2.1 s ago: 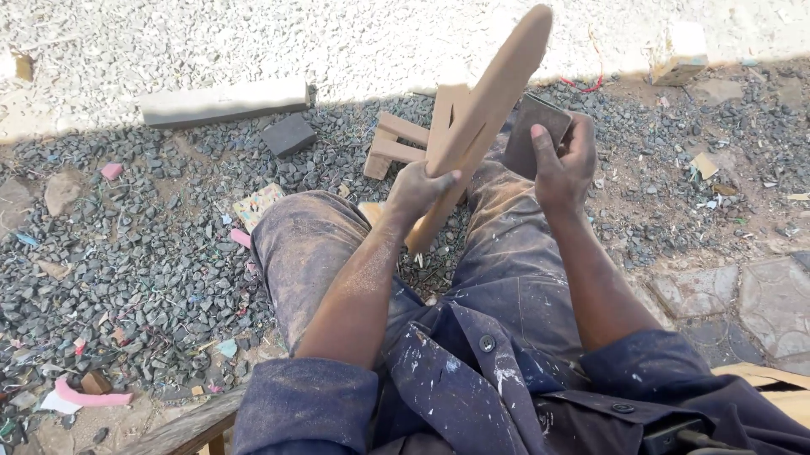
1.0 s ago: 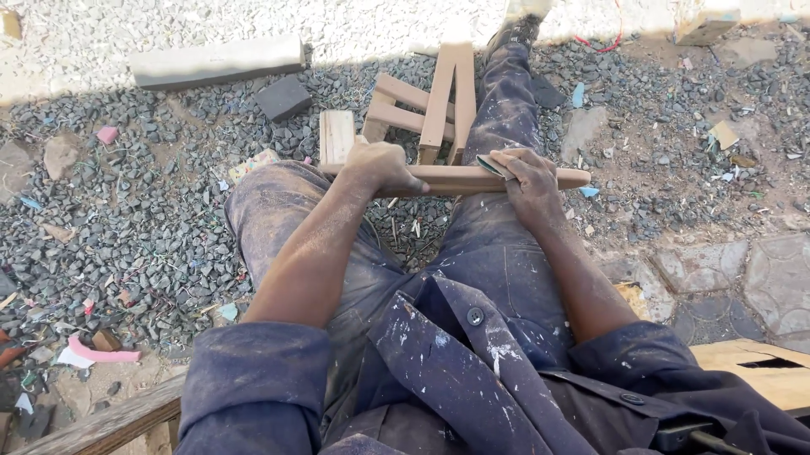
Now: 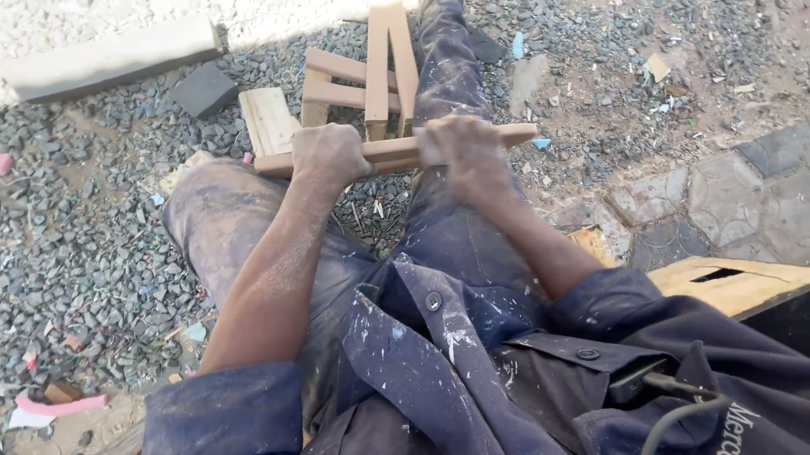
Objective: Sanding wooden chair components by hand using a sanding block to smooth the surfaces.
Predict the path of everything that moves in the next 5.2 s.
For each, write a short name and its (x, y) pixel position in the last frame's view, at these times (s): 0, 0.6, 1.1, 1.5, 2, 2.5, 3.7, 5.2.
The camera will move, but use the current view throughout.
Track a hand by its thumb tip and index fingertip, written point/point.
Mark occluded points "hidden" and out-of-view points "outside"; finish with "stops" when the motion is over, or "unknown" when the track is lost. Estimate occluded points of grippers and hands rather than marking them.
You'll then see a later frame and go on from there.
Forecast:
dark folded sandpaper: (443, 142) (496, 116) (523, 111) (432, 137) (526, 132) (493, 129) (453, 132) (514, 112)
left hand: (358, 160)/(349, 159) (344, 157)/(343, 160) (345, 163)/(336, 159) (344, 166)/(340, 162) (381, 130)/(332, 160) (386, 130)/(334, 161) (386, 133)/(336, 162) (390, 125)/(342, 155)
right hand: (458, 153)/(436, 124) (516, 137)/(500, 87) (544, 129)/(510, 109) (439, 162)/(417, 122) (522, 128)/(539, 111) (478, 125)/(498, 106) (435, 134)/(457, 111) (499, 107)/(510, 109)

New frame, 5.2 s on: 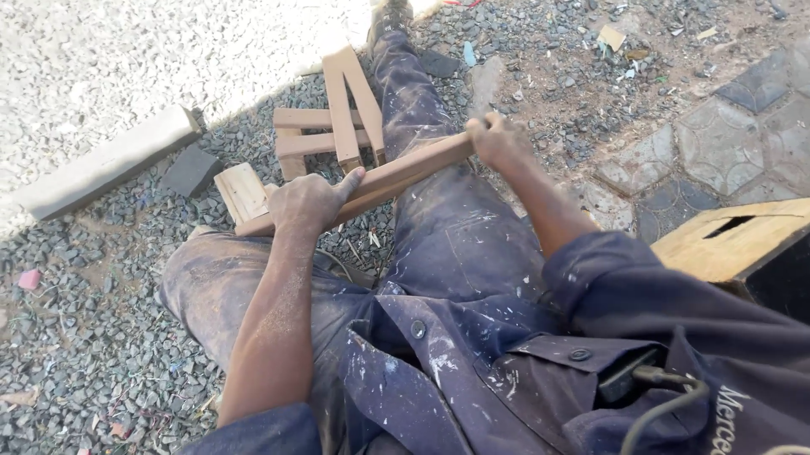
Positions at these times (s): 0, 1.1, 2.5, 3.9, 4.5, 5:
V-shaped wooden chair leg frame: (373, 185) (374, 183) (377, 180) (354, 174) (359, 171) (361, 173)
dark folded sandpaper: (485, 126) (482, 135) (395, 167) (404, 144) (429, 134) (464, 131)
left hand: (362, 167)/(325, 202) (337, 174)/(324, 196) (340, 167)/(335, 183) (231, 150)/(257, 152) (231, 150)/(255, 146) (226, 145)/(255, 142)
right hand: (468, 125)/(482, 123) (469, 140)/(488, 118) (406, 196)/(386, 143) (398, 180)/(407, 130) (436, 163)/(412, 113) (456, 143)/(463, 112)

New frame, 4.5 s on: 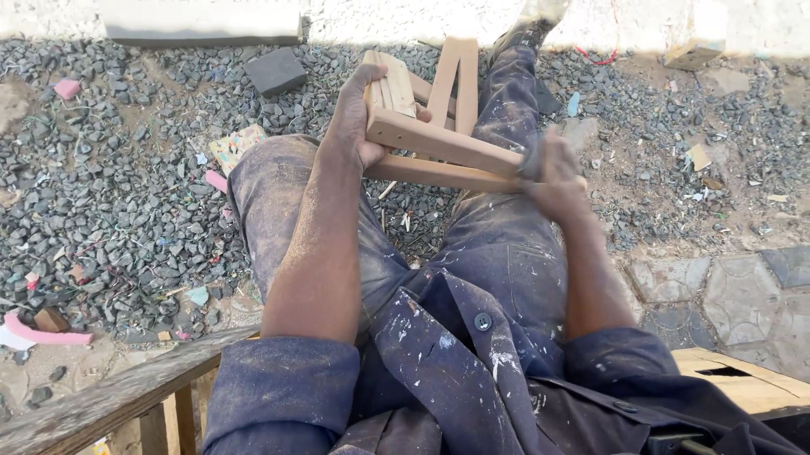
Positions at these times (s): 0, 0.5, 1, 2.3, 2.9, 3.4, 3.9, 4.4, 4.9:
V-shaped wooden chair leg frame: (462, 155) (462, 158) (461, 155) (462, 160) (455, 166) (472, 171) (460, 164) (456, 164) (463, 173)
dark folded sandpaper: (535, 157) (550, 170) (473, 156) (494, 147) (466, 158) (424, 147) (511, 160) (542, 169) (439, 151)
left hand: (373, 74)/(375, 81) (371, 66)/(376, 78) (371, 67)/(385, 76) (377, 72)/(384, 75) (387, 73)/(380, 79) (392, 76)/(379, 79) (374, 68)/(374, 82) (369, 75)/(374, 89) (372, 78)/(380, 91)
right hand: (524, 184)/(532, 130) (540, 177)/(556, 153) (471, 164)/(479, 131) (498, 175)/(503, 123) (469, 176)/(451, 148) (413, 165)/(426, 108) (461, 186)/(504, 129) (512, 196)/(542, 147) (419, 182)/(429, 142)

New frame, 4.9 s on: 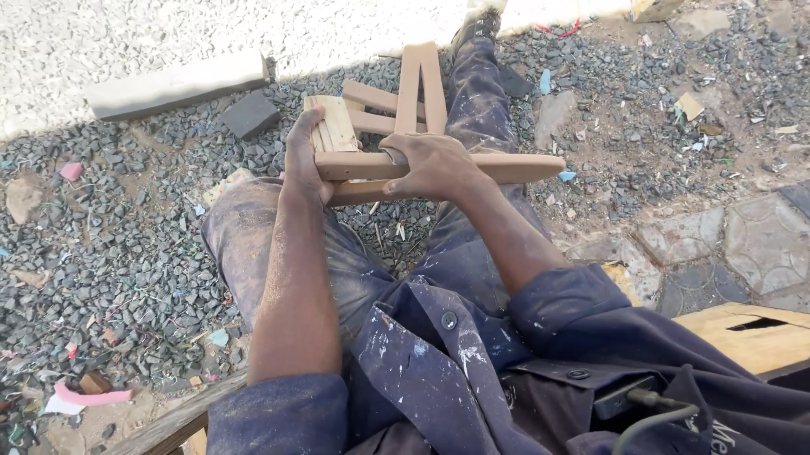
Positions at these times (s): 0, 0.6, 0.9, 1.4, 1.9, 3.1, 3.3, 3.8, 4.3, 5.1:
V-shaped wooden chair leg frame: (430, 171) (432, 178) (426, 175) (428, 170) (414, 165) (414, 162) (410, 160) (408, 164) (419, 162) (422, 159)
dark folded sandpaper: (397, 157) (444, 167) (426, 162) (421, 154) (506, 140) (382, 159) (430, 146) (435, 143) (326, 147) (383, 142)
left hand: (317, 106)/(332, 114) (337, 102)/(346, 106) (319, 110)/(327, 111) (311, 112)/(322, 114) (292, 118)/(308, 117) (292, 124)/(315, 126) (292, 121)/(314, 124) (284, 112)/(316, 115) (290, 109)/(317, 107) (296, 112)/(326, 109)
right hand: (385, 191)/(387, 150) (443, 198)/(439, 163) (421, 190)/(413, 143) (418, 187)/(413, 138) (515, 170)/(516, 114) (376, 181)/(366, 130) (426, 169)/(432, 117) (432, 162)/(436, 114) (314, 166)/(319, 115) (373, 151)/(374, 114)

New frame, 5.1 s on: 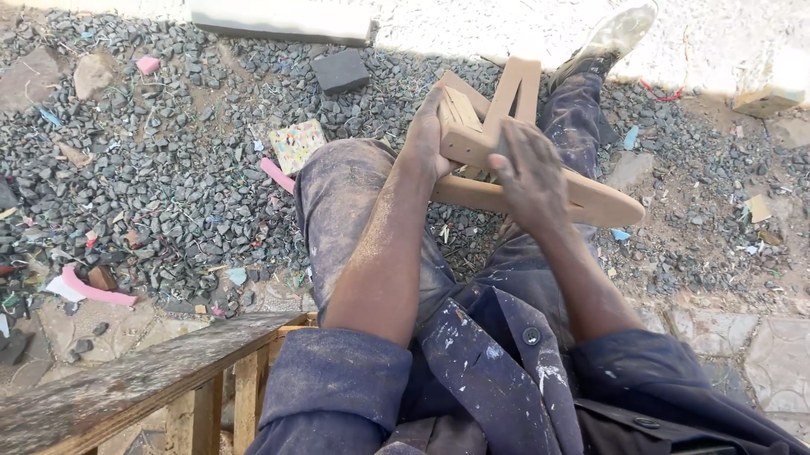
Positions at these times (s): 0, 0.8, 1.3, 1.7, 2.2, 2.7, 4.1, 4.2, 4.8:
V-shaped wooden chair leg frame: (525, 179) (523, 179) (524, 181) (523, 177) (522, 183) (522, 192) (509, 185) (509, 185) (524, 186)
dark folded sandpaper: (506, 149) (564, 168) (468, 148) (551, 167) (569, 174) (558, 181) (473, 191) (498, 194) (493, 215)
left hand: (435, 86)/(454, 94) (439, 88)/(448, 99) (436, 86)/(449, 95) (442, 83)/(452, 97) (442, 84)/(450, 105) (456, 90)/(459, 107) (432, 93)/(441, 102) (434, 96)/(444, 108) (442, 89)/(450, 104)
right hand: (496, 154)/(507, 120) (562, 161)/(573, 140) (445, 169)/(472, 115) (541, 164)/(557, 140) (553, 210)/(556, 170) (540, 209)/(538, 181) (456, 208)/(460, 195) (483, 206)/(486, 204) (477, 220)/(482, 215)

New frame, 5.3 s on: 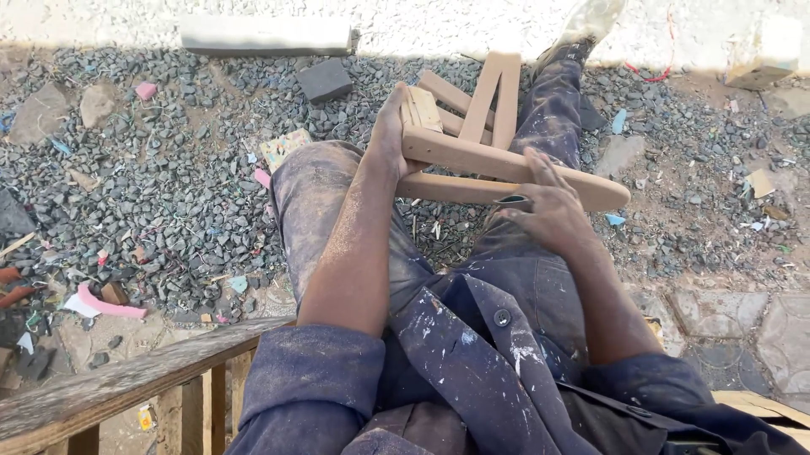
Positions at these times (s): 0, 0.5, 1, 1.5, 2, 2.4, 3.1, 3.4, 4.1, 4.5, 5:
dark folded sandpaper: (513, 202) (495, 197) (477, 200) (563, 201) (482, 157) (597, 182) (578, 183) (456, 143) (445, 137) (564, 176) (462, 150)
left hand: (400, 82)/(419, 103) (390, 92)/(409, 105) (402, 85)/(413, 99) (404, 97)/(407, 107) (401, 98)/(401, 106) (403, 104)/(400, 109) (413, 100)/(414, 102) (411, 99)/(410, 105) (414, 96)/(412, 104) (415, 96)/(410, 106) (407, 97)/(401, 108)
right hand: (503, 214)/(507, 203) (484, 209)/(491, 196) (463, 203)/(464, 194) (566, 167)/(572, 166) (493, 183)/(471, 137) (603, 203)/(595, 171) (564, 209)/(559, 180) (449, 172)/(451, 137) (440, 165)/(437, 132) (551, 201)/(557, 171) (450, 177)/(452, 133)

